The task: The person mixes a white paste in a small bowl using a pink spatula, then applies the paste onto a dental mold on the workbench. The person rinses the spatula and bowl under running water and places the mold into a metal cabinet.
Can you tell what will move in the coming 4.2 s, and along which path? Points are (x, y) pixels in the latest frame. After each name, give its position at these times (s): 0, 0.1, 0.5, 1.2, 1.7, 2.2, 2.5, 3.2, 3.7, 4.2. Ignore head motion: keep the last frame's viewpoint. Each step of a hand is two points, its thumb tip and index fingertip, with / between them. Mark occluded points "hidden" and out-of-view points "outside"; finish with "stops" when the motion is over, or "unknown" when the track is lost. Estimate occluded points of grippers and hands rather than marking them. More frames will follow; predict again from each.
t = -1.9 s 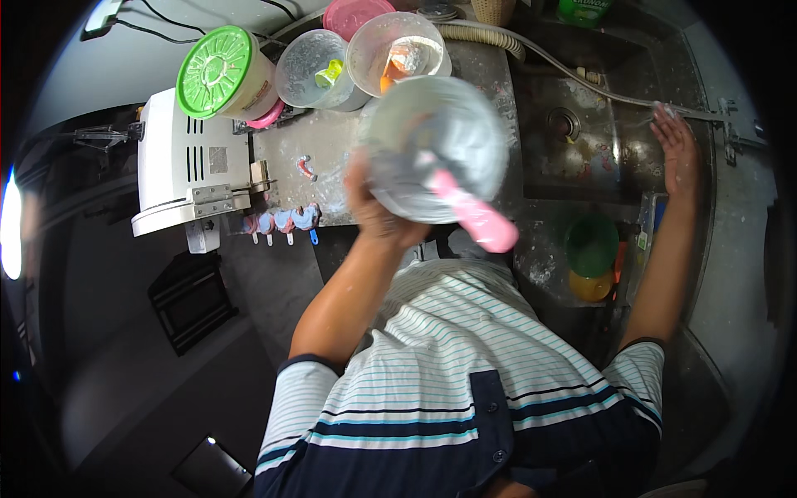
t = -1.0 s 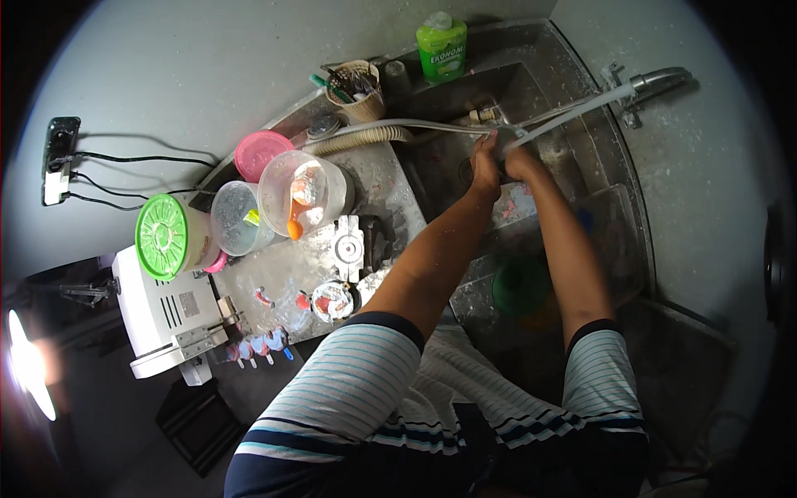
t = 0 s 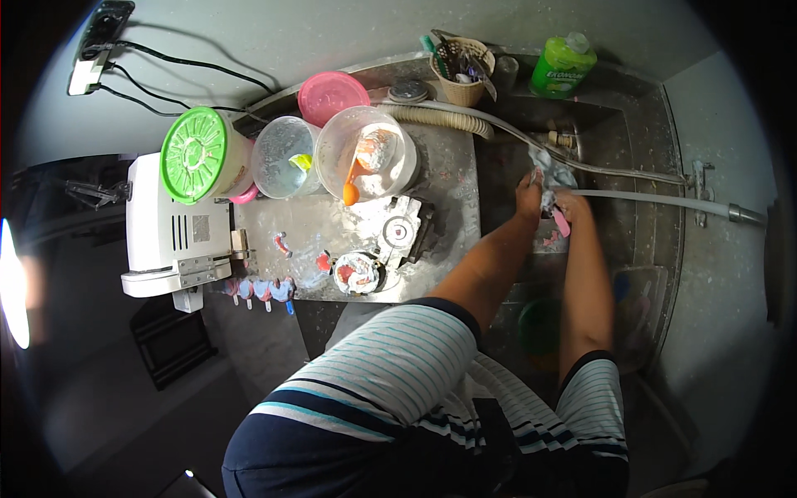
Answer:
translucent green mixing bowl: (549, 184) (536, 182) (527, 180) (522, 176) (509, 180) (518, 181) (561, 186) (515, 191) (529, 189) (518, 192)
pink spatula: (559, 219) (548, 215) (522, 209) (512, 210) (517, 212) (552, 199) (544, 214) (537, 207) (551, 195) (548, 214)
left hand: (538, 167)/(544, 170) (533, 173)/(533, 169) (505, 165)/(513, 171) (503, 163)/(511, 166) (508, 164)/(494, 155) (507, 155)/(503, 154) (537, 162)/(553, 174) (508, 149)/(507, 181) (519, 159)/(506, 182) (512, 171)/(506, 173)
right hand: (540, 185)/(535, 192) (529, 181)/(529, 186) (508, 186)/(507, 191) (499, 181)/(498, 185) (504, 189)/(500, 192) (534, 179)/(531, 190) (536, 174)/(537, 170) (526, 203)/(518, 204) (536, 164)/(534, 179) (527, 200)/(525, 194)

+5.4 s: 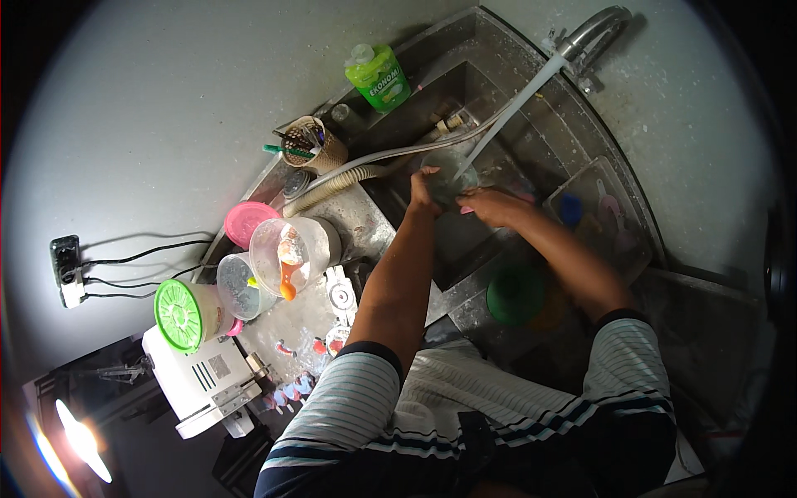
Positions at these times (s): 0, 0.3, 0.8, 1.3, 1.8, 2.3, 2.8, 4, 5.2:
translucent green mixing bowl: (448, 178) (447, 178) (417, 166) (455, 216) (471, 272) (463, 305) (453, 306) stops
pink spatula: (478, 205) (507, 183) (562, 142) (616, 101) (507, 212) (306, 112) (304, 111) (567, 70) (501, 112)
left hand: (435, 163)/(446, 163) (428, 163)/(436, 163) (415, 169)/(395, 155) (460, 248)/(474, 214) (480, 311)/(497, 285) (453, 329)/(455, 296) (333, 380)/(318, 370) (317, 368)/(316, 363) (315, 355)/(310, 350)
right hand: (470, 212)/(457, 206) (458, 220)/(438, 208) (504, 188)/(481, 178) (603, 73)/(592, 65) (477, 217)/(482, 206) (294, 91)/(292, 95) (297, 109)/(296, 101) (561, 55)/(573, 54) (499, 112)/(495, 102)

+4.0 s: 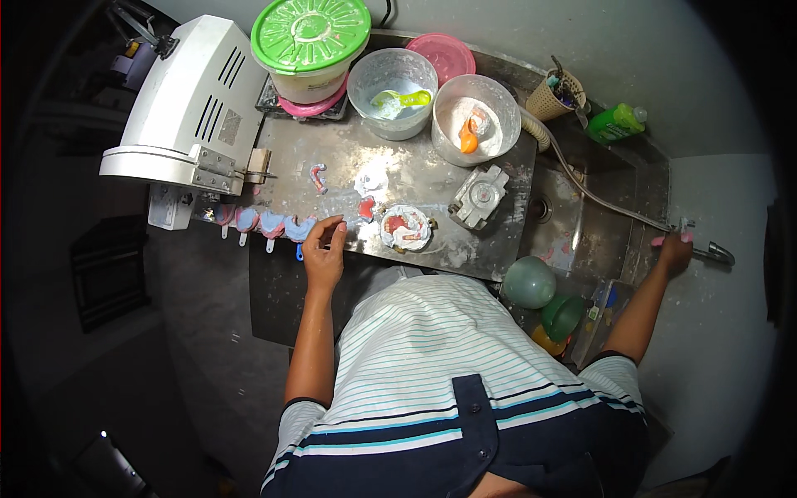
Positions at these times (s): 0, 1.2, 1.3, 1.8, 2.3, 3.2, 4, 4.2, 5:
pink spatula: (669, 239) (621, 218) (616, 210) (620, 224) (623, 236) (615, 225) (617, 225) (608, 238) (681, 252)
left hand: (342, 226)/(341, 220) (357, 212)/(355, 203) (352, 213)/(348, 205) (341, 220)/(337, 213) (341, 222)/(341, 215) (326, 212)/(326, 205) (340, 208)/(339, 201) (331, 208)/(329, 201) (329, 209)/(329, 201)
right hand: (677, 232)/(679, 238) (626, 213)/(627, 206) (617, 201)/(616, 194) (608, 195)/(602, 190) (633, 208)/(629, 205) (621, 215)/(623, 210) (622, 211)/(622, 203) (624, 206)/(616, 207) (669, 249)/(676, 254)

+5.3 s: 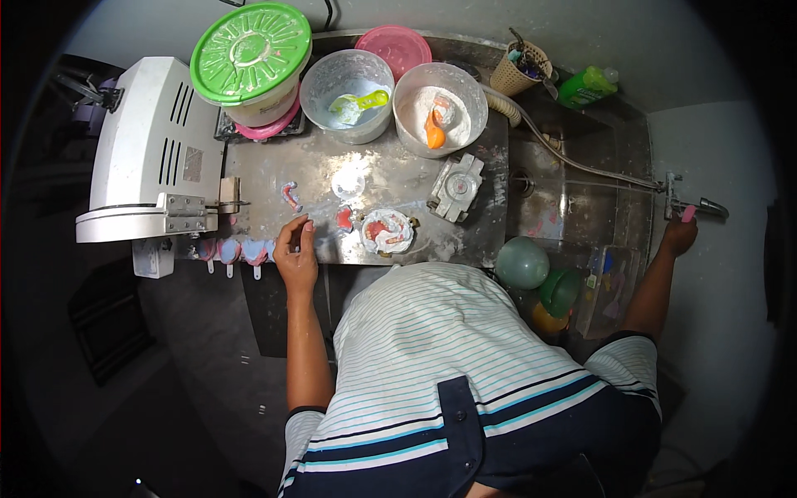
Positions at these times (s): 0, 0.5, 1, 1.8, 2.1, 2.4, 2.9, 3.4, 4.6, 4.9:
pink spatula: (687, 214) (582, 143) (541, 75) (536, 75) (536, 75) (536, 75) hidden hidden hidden hidden
steel sliding cabinet door: hidden hidden hidden (364, 307) (364, 307) (364, 307) (385, 192) (392, 164) (382, 166) (350, 166)
left hand: (308, 225)/(306, 218) (310, 224)/(308, 216) (303, 246)/(301, 238) (310, 264)/(314, 258) (289, 282)/(294, 278) (245, 290)/(242, 292) (279, 251)/(281, 247) (309, 209)/(325, 205) (225, 264)/(221, 254) (226, 278)/(216, 267)
right hand: (675, 211)/(684, 214) (588, 138)/(589, 132) (529, 74)/(537, 64) (467, 301)/(467, 293) (400, 349)/(404, 351) (387, 339)/(391, 343) (456, 236)/(452, 228) (457, 210)/(447, 204) (417, 214)/(421, 212) (401, 214)/(404, 204)

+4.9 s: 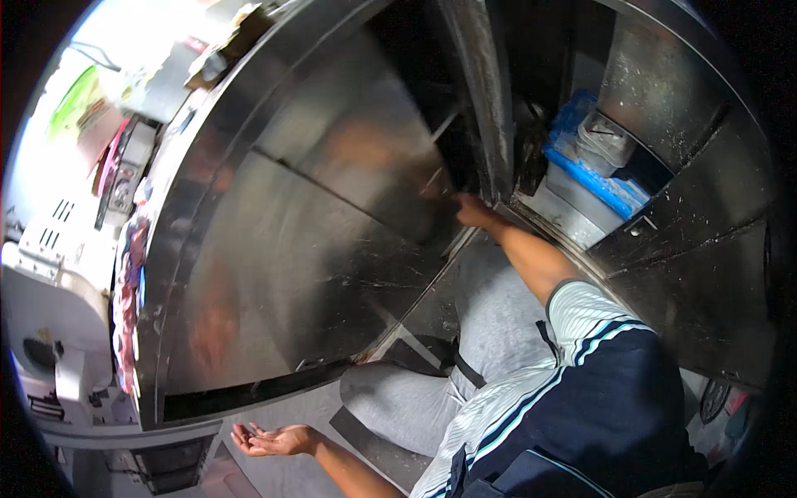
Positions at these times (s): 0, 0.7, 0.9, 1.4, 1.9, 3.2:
steel sliding cabinet door: (342, 205) (298, 288) (293, 306) (298, 362) (301, 360) (170, 332)
gray metal flask press: hidden (426, 216) hidden hidden hidden (428, 358)
left hand: (248, 438)/(233, 428) (282, 285)/(234, 294) (284, 285)/(230, 300) (201, 344)/(174, 348) (224, 349)/(189, 353) (229, 326)/(339, 298)
right hand: (461, 210)/(453, 200) (436, 218)/(434, 215) (420, 215)/(418, 209) (409, 201)/(411, 194) (403, 199)/(407, 190) (421, 400)/(476, 333)

